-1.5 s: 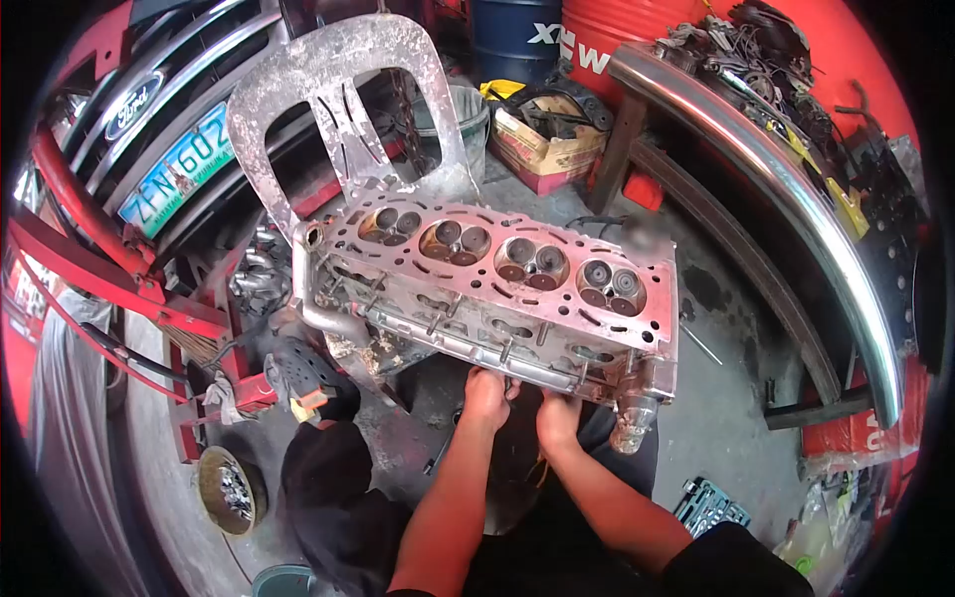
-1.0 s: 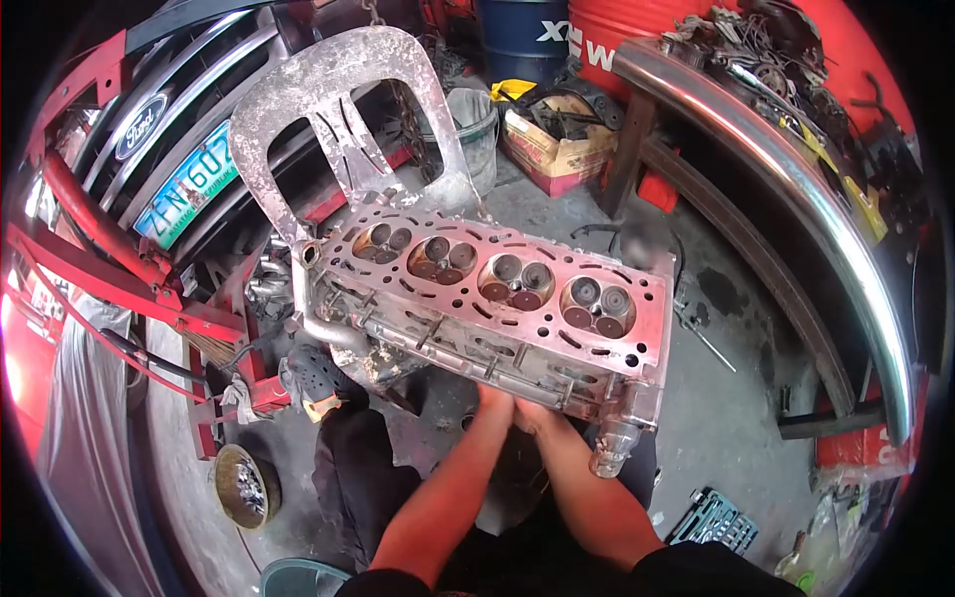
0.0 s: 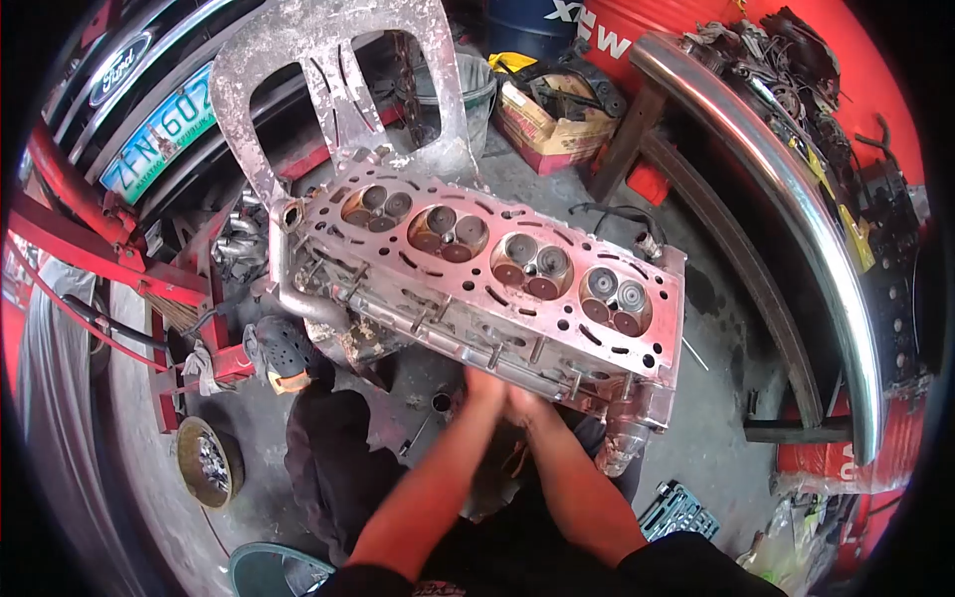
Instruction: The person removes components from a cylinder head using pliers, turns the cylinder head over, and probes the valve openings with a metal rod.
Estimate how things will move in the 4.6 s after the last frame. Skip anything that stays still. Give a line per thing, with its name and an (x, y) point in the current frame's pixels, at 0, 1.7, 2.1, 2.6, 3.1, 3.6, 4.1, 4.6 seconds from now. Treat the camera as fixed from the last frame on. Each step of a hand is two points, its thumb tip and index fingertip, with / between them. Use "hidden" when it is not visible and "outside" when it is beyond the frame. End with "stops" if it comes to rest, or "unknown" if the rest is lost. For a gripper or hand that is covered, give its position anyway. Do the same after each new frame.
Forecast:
aluminum cylinder head: (486, 287) (486, 287) (486, 287) (486, 287) (486, 287) (486, 287) (477, 297) (475, 309)
left hand: (495, 339)/(499, 335) (493, 338)/(495, 333) (501, 349)/(492, 341) (486, 338)/(498, 334) (493, 340)/(494, 334) (508, 356)/(499, 345) (529, 388)/(536, 371) (531, 388)/(532, 379)
right hand: (514, 346)/(499, 335) (522, 346)/(508, 334) (509, 352)/(498, 337) (527, 345)/(510, 329) (509, 360)/(509, 342) (517, 349)/(503, 338) (557, 446)/(548, 421) (669, 398)/(665, 358)

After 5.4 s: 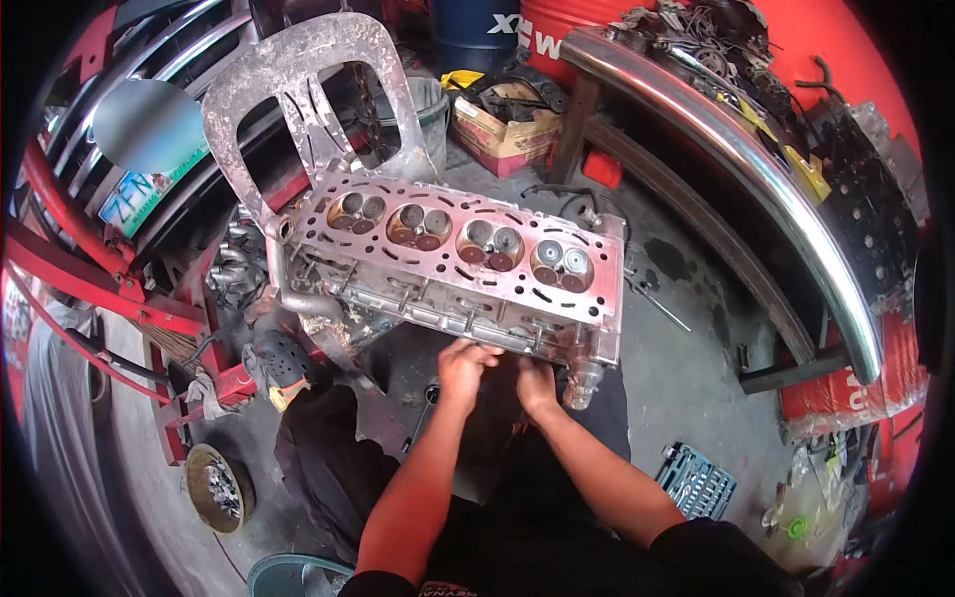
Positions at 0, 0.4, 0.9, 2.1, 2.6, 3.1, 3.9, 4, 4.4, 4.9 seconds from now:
left hand: (485, 352)/(493, 346) (473, 327)/(462, 317) (468, 332)/(467, 329) (456, 335)/(443, 336) (469, 332)/(454, 323) (492, 341)/(479, 331) (480, 341)/(466, 337) (472, 324)/(470, 320) (483, 317)/(463, 306) (470, 326)/(483, 328)
right hand: (525, 350)/(521, 347) (500, 311)/(482, 299) (486, 331)/(476, 319) (481, 323)/(479, 310) (514, 322)/(494, 306) (465, 347)/(468, 323) (467, 348)/(473, 333) (487, 328)/(471, 319) (478, 334)/(468, 325) (487, 322)/(464, 318)

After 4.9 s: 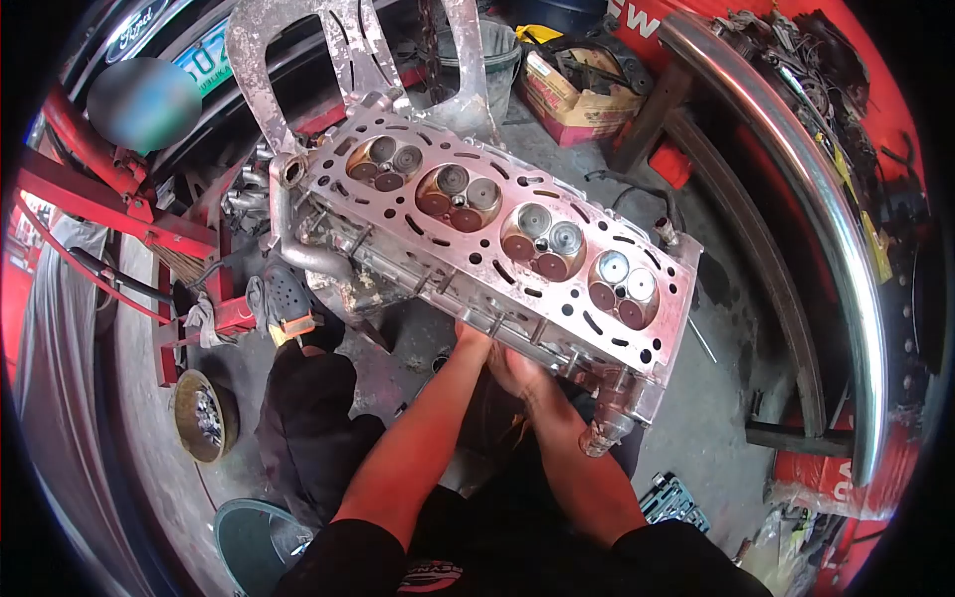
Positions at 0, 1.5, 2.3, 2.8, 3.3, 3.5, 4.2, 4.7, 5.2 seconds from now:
thin metal rod: hidden hidden (422, 379) hidden hidden hidden (594, 308) (592, 301) (577, 310)
left hand: (496, 308)/(510, 311) (470, 351)/(454, 338) (411, 392)/(411, 392) (422, 393)/(420, 391) (425, 398)/(425, 396) (424, 408)/(424, 404) (441, 320)/(435, 313) (441, 300)/(429, 297) (436, 290)/(433, 285)
right hand: (516, 313)/(491, 302) (522, 315)/(511, 307) (515, 322)/(514, 332) (511, 323)/(510, 332) (521, 317)/(510, 327) (521, 317)/(514, 316) (509, 310)/(511, 298) (544, 329)/(520, 320) (531, 326)/(515, 305)

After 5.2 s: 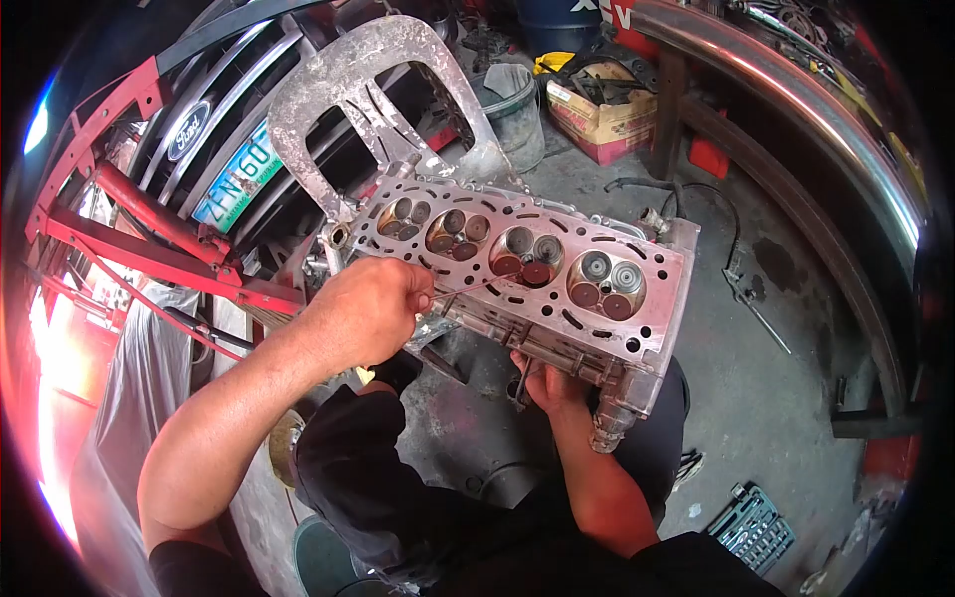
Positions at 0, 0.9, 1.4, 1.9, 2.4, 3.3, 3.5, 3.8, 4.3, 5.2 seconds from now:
thin metal rod: (460, 293) (480, 284) (469, 244) (479, 252) (482, 234) (480, 249) (485, 251) (451, 183) (442, 242) (481, 248)
left hand: (418, 303)/(420, 301) (433, 280)/(436, 273) (395, 234)/(421, 224) (426, 229)/(440, 227) (423, 217)/(444, 211) (429, 233)/(435, 225) (431, 232)/(444, 218) (373, 175)/(392, 161) (371, 239)/(397, 222) (417, 236)/(441, 224)
right hand: (554, 335)/(541, 319) (547, 337)/(543, 319) (542, 338)/(542, 318) (545, 335)/(550, 312) (545, 336)/(550, 313) (543, 335)/(557, 309) (540, 334)/(562, 311) (546, 336)/(547, 318) (543, 334)/(537, 314) (544, 333)/(536, 309)

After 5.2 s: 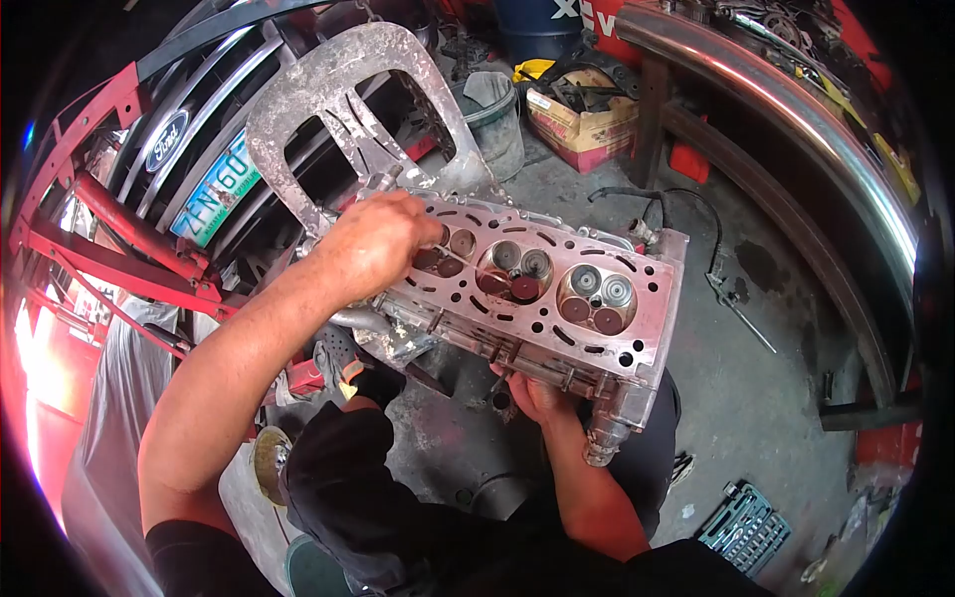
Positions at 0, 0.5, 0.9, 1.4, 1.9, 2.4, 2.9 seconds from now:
thin metal rod: (470, 266) (434, 219) (488, 406) (496, 406) (487, 414) (474, 426) (456, 441)
short black rubber hose: (498, 385) (506, 381) (513, 377) (520, 373) (514, 379) (514, 389) hidden
left hand: (402, 253)/(427, 240) (365, 259)/(369, 249) (472, 432)/(475, 429) (480, 431)/(483, 429) (495, 381)/(493, 379) (490, 359)/(495, 356) (533, 342)/(547, 346)
right hand: (532, 347)/(523, 323) (529, 352)/(541, 328) (540, 349)/(548, 333) (526, 356)/(533, 341) (536, 348)/(532, 338) (536, 351)/(529, 352) (527, 347)/(512, 350)

